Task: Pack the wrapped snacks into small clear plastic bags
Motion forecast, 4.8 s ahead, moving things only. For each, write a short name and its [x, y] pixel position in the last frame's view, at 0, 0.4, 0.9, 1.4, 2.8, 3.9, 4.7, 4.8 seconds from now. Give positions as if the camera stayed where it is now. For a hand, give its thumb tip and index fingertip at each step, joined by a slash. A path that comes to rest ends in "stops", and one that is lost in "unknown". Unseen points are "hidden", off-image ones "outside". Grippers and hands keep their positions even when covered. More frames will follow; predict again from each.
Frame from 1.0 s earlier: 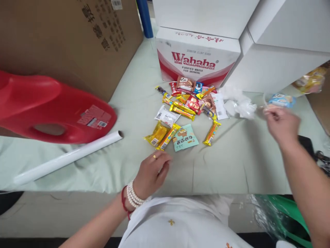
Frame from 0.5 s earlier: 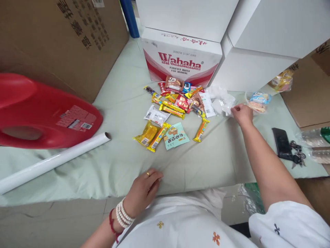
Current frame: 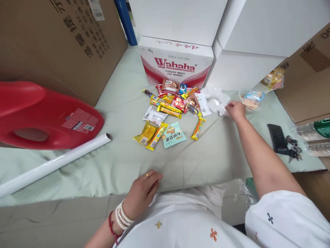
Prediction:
clear plastic bag: [222, 109] [204, 142] [190, 154] [192, 164] [186, 175] [189, 163] [195, 160] [195, 160]
left hand: [156, 180]/[163, 181] [168, 159]/[170, 161] [180, 147]/[177, 149] [186, 154]/[185, 150] [174, 162]/[169, 160] [190, 164]/[187, 172] [209, 171]/[200, 167] [206, 166]/[199, 166]
right hand: [228, 106]/[228, 105] [208, 139]/[205, 139] [207, 165]/[201, 164] [198, 154]/[197, 157] [209, 166]/[210, 169] [209, 169]/[207, 172] [208, 166]/[203, 167] [206, 165]/[201, 166]

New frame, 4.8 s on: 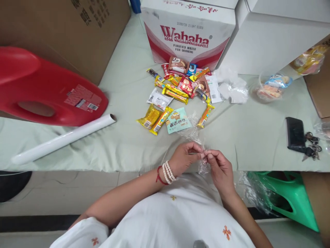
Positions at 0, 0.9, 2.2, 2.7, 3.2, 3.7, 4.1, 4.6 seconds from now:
white and brown snack packet: [160, 99] [160, 99] [160, 99] [160, 99] [158, 90] [191, 140] [195, 139] [195, 139]
clear plastic bag: [199, 148] [195, 147] [202, 149] [198, 149] [198, 149] [198, 149] [198, 150] [195, 136]
left hand: [210, 156]/[202, 155] [175, 147]/[169, 142] [180, 149]/[188, 150] [180, 144]/[182, 132] [185, 148]/[180, 129] [176, 148]/[177, 133] [171, 168]/[175, 164] [175, 132]/[172, 133]
right hand: [209, 154]/[204, 155] [220, 154]/[219, 142] [220, 129]/[219, 132] [210, 107]/[208, 108] [162, 99]/[160, 84] [198, 146]/[191, 133] [213, 171]/[207, 166] [213, 129]/[209, 125]

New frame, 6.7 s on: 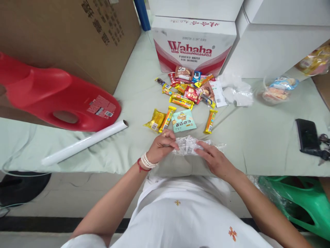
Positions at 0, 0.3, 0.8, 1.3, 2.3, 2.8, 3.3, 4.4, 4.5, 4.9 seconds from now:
white and brown snack packet: [193, 145] [195, 145] [200, 147] [203, 144] [272, 79] [274, 76] stops
clear plastic bag: [190, 145] [188, 144] [203, 146] [204, 145] [271, 80] [274, 77] stops
clear plastic bag: hidden hidden hidden hidden hidden [245, 97] [251, 102] [200, 148] [204, 150] [201, 151]
left hand: [178, 146]/[180, 149] [172, 141]/[171, 135] [196, 144]/[201, 143] [203, 146]/[197, 142] [155, 163]/[160, 156] [156, 162]/[161, 157] [167, 157]/[169, 157] [194, 143]/[191, 145] [199, 145]/[194, 148] [187, 134]/[186, 144]
right hand: [208, 156]/[193, 149] [205, 157]/[194, 148] [207, 157]/[197, 147] [212, 150]/[207, 144] [277, 69]/[279, 75] [251, 88]/[255, 88] [266, 100]/[267, 105] [206, 163]/[204, 163] [211, 152]/[215, 145] [215, 143]/[215, 147]

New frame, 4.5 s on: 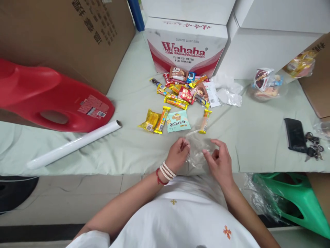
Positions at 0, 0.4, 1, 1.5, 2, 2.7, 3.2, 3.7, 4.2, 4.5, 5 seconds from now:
clear plastic bag: [197, 149] [195, 151] [196, 153] [190, 149] [196, 144] [191, 150] [203, 150] [193, 144] [208, 148] stops
left hand: [192, 145]/[188, 148] [180, 134]/[180, 144] [183, 153]/[183, 152] [182, 152]/[178, 155] [196, 146]/[191, 149] [178, 140]/[177, 135] [187, 131]/[182, 137] [170, 129]/[169, 138] [191, 145]/[195, 138] [191, 157]/[194, 140] [190, 157]/[193, 138]
right hand: [204, 151]/[208, 144] [208, 142]/[209, 147] [206, 151]/[205, 150] [195, 151]/[195, 154] [196, 148]/[195, 150] [214, 155]/[214, 161] [229, 152]/[228, 150] [214, 124]/[213, 128] [223, 129]/[224, 133] [237, 106]/[235, 107] [198, 92]/[207, 88]

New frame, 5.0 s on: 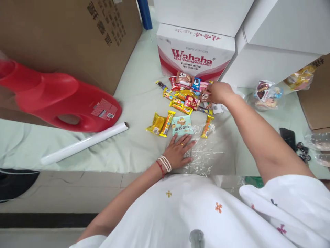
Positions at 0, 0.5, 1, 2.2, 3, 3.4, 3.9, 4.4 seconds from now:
brown snack packet: [206, 95] [202, 144] [203, 147] [203, 147] [203, 147] [201, 146] stops
clear plastic bag: [207, 152] [207, 152] [202, 152] [200, 151] [202, 144] [206, 146] stops
left hand: [192, 159]/[195, 142] [188, 154]/[190, 134] [176, 165]/[179, 164] [174, 161]/[177, 160] [179, 141]/[185, 136] [198, 151]/[204, 148] [169, 131]/[171, 128] [191, 148]/[189, 148]
right hand: [203, 99]/[211, 95] [207, 152]/[200, 148] [222, 172]/[216, 170] [217, 176]/[211, 166] [207, 125]/[206, 115] [204, 136]/[202, 138] [203, 157]/[191, 152] [202, 157]/[190, 153]

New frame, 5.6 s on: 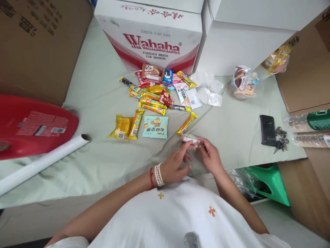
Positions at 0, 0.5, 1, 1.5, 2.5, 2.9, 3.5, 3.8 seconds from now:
brown snack packet: [191, 141] [254, 78] [252, 79] stops
clear plastic bag: [191, 141] [254, 78] [252, 79] stops
clear plastic bag: [214, 99] [214, 99] [214, 99] [213, 112] [180, 143] [184, 141] [174, 145] [175, 142]
left hand: [189, 167]/[194, 142] [136, 171]/[135, 163] [128, 173]/[130, 172] [134, 166]/[136, 165] [180, 142]/[179, 147] [174, 140]/[172, 142] [173, 142]/[172, 148] [170, 140]/[168, 145]
right hand: [202, 143]/[198, 137] [230, 99]/[228, 93] [224, 95]/[223, 90] [215, 115]/[216, 115] [180, 149]/[181, 150] [193, 144]/[193, 144] [176, 149]/[178, 150] [185, 143]/[188, 149]

